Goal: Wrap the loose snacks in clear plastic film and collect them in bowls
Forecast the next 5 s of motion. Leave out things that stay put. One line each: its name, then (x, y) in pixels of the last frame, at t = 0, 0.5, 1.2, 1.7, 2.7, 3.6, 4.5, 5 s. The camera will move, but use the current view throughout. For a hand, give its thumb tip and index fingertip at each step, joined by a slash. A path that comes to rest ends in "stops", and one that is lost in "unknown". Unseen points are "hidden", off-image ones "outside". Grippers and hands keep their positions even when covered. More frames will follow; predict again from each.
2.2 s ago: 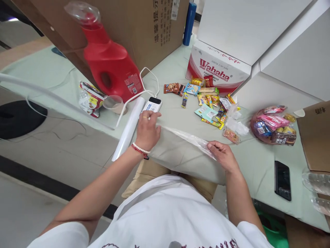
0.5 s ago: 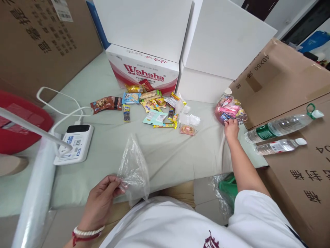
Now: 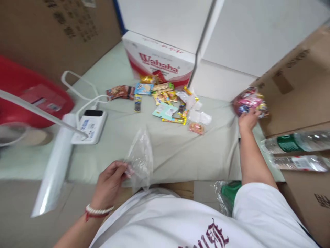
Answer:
clear plastic film sheet: (140, 160) (142, 161) (148, 152) (150, 142) (165, 156) (164, 159) (161, 156) (156, 156)
left hand: (131, 163)/(128, 170) (126, 161)/(128, 168) (132, 150)/(132, 154) (110, 150)/(109, 144) (126, 148)/(134, 146) (143, 164)/(136, 167) (142, 161)/(147, 150) (142, 164)/(145, 152)
right hand: (243, 115)/(246, 111) (150, 146)/(153, 150) (162, 144)/(169, 143) (183, 132)/(186, 133) (197, 151)/(189, 153) (155, 163)/(149, 151) (170, 99)/(173, 101) (167, 95)/(166, 88)

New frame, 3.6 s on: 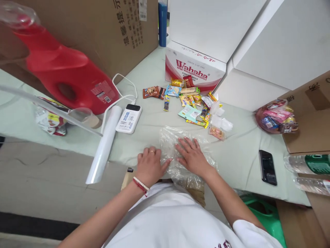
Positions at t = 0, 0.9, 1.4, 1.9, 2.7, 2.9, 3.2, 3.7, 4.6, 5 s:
clear plastic film sheet: (187, 156) (186, 153) (183, 155) (184, 153) (181, 159) (183, 156) (184, 145) (184, 145) (185, 144) (184, 149)
green-edged cracker packet: (190, 91) (190, 91) (188, 92) (186, 110) (182, 149) stops
left hand: (169, 157)/(162, 159) (168, 155)/(172, 145) (167, 157)/(171, 146) (168, 158)/(170, 144) (155, 178)/(168, 171) (160, 173)/(165, 171) (160, 150)/(164, 149) (161, 142)/(161, 141) (165, 137)/(162, 127) (157, 141)/(158, 139)
right hand: (178, 158)/(174, 146) (196, 102)/(198, 104) (193, 98)/(192, 91) unknown

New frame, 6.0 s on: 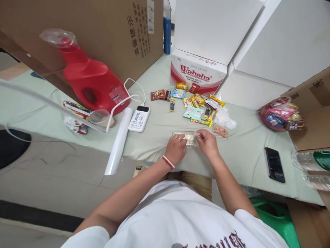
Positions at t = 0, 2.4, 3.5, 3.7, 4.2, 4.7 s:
clear plastic film sheet: (189, 139) (242, 109) stops
green-edged cracker packet: (188, 139) (242, 109) stops
clear plastic film sheet: hidden hidden (185, 146) (183, 145) (181, 149) (173, 143)
left hand: (184, 144)/(188, 143) (152, 152)/(157, 145) (177, 146)/(175, 148) (165, 138)/(164, 142) (177, 144)/(173, 147) (165, 145)/(160, 147)
right hand: (196, 136)/(194, 136) (249, 108)/(248, 108) (193, 143)/(195, 145) (192, 144)/(195, 145) (189, 151)/(190, 152) (190, 140)/(191, 141)

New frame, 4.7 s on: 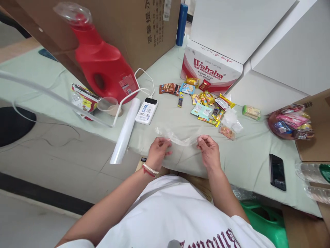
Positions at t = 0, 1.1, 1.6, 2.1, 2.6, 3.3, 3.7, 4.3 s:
clear plastic film sheet: (179, 139) (188, 135) (195, 137) (192, 132) (185, 134) (181, 130) (184, 139) (182, 141)
left hand: (172, 140)/(166, 142) (180, 129)/(173, 129) (187, 132)/(185, 139) (162, 117)/(168, 128) (182, 137)/(181, 144) (183, 134)/(178, 146) (167, 134)/(165, 139) (162, 145)/(155, 139)
right hand: (198, 138)/(198, 139) (202, 132)/(203, 133) (214, 130)/(213, 131) (223, 124)/(224, 127) (208, 130)/(209, 133) (214, 128)/(204, 134) (210, 131)/(211, 134) (205, 147)/(205, 146)

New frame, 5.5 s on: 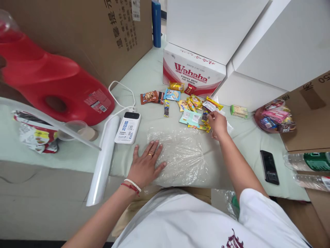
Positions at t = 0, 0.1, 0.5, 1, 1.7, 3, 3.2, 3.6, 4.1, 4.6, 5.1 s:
clear plastic film sheet: (179, 157) (180, 157) (181, 156) (183, 160) (181, 160) (178, 160) (176, 159) (176, 160) (173, 152) (172, 151) (179, 149)
white and brown snack packet: (209, 106) (208, 106) (196, 119) (179, 157) (179, 157) (179, 157) (179, 157) (179, 157) (179, 157) (181, 154) (184, 151)
long yellow snack stick: (199, 127) (199, 127) hidden hidden (177, 141) (180, 153) (177, 169) (181, 168) (181, 168) (190, 163) (186, 160)
mint green snack packet: (190, 118) (190, 118) (190, 118) (190, 118) (190, 118) (190, 118) (190, 118) (190, 118) (190, 118) (190, 118) (194, 123)
left hand: (164, 161)/(164, 146) (164, 161)/(164, 146) (164, 161)/(164, 145) (164, 161)/(163, 144) (156, 159)/(157, 145) (152, 184)/(157, 184) (153, 187)/(157, 187) (155, 177)/(157, 179) (155, 157)/(153, 161) (183, 172)/(191, 159) (181, 159)/(185, 148)
right hand: (209, 116)/(209, 115) (208, 111)/(210, 106) (197, 126)/(197, 117) (194, 115)/(194, 115) (179, 144)/(176, 139) (187, 156)/(183, 152) (186, 169)/(182, 166) (191, 187)/(189, 176) (189, 152)/(189, 153) (190, 152)/(189, 153) (202, 119)/(200, 117)

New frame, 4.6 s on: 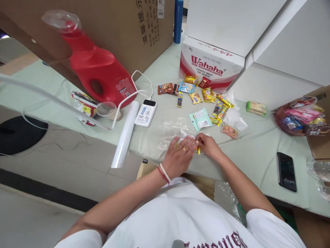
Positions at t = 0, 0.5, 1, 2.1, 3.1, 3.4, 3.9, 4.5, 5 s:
clear plastic film sheet: (180, 138) (187, 137) (186, 135) (181, 138) (193, 141) (192, 141) (181, 137) (237, 136) (258, 115)
white and brown snack packet: (189, 141) (191, 139) (190, 138) (188, 137) (189, 137) (189, 137) (181, 135) (239, 134) (259, 114)
long yellow snack stick: (196, 149) (193, 147) (192, 146) (180, 146) (192, 148) (192, 149) (181, 145) (232, 141) (255, 120)
mint green snack packet: (201, 120) (204, 115) (207, 113) stops
left hand: (189, 156)/(197, 146) (188, 146)/(193, 137) (188, 146)/(190, 137) (163, 127)/(158, 121) (191, 148)/(190, 135) (189, 150)/(191, 135) (177, 139)/(176, 133) (199, 163)/(210, 149) (163, 162)/(166, 157)
right hand: (197, 142)/(197, 143) (213, 113)/(212, 110) (189, 122)/(188, 119) (186, 148)/(178, 144) (202, 143)/(205, 138) (202, 140)/(203, 142) (188, 137)/(184, 136) (243, 140)/(240, 139) (267, 114)/(267, 115)

